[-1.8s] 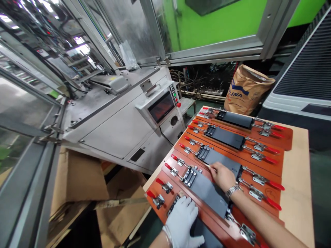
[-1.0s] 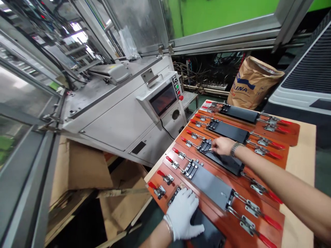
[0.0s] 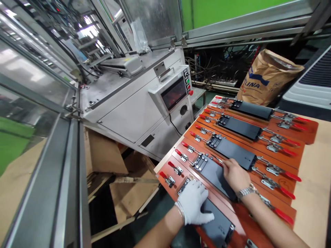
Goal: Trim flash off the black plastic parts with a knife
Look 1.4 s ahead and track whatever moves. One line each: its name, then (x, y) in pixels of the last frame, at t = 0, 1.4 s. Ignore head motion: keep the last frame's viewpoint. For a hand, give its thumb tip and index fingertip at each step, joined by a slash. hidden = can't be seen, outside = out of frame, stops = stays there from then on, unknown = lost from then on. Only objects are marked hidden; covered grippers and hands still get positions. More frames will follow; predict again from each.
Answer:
small trimming knife: (219, 161) (210, 178)
left hand: (215, 221)/(206, 199) (211, 218)/(202, 208)
right hand: (217, 167)/(217, 165) (210, 183)/(208, 180)

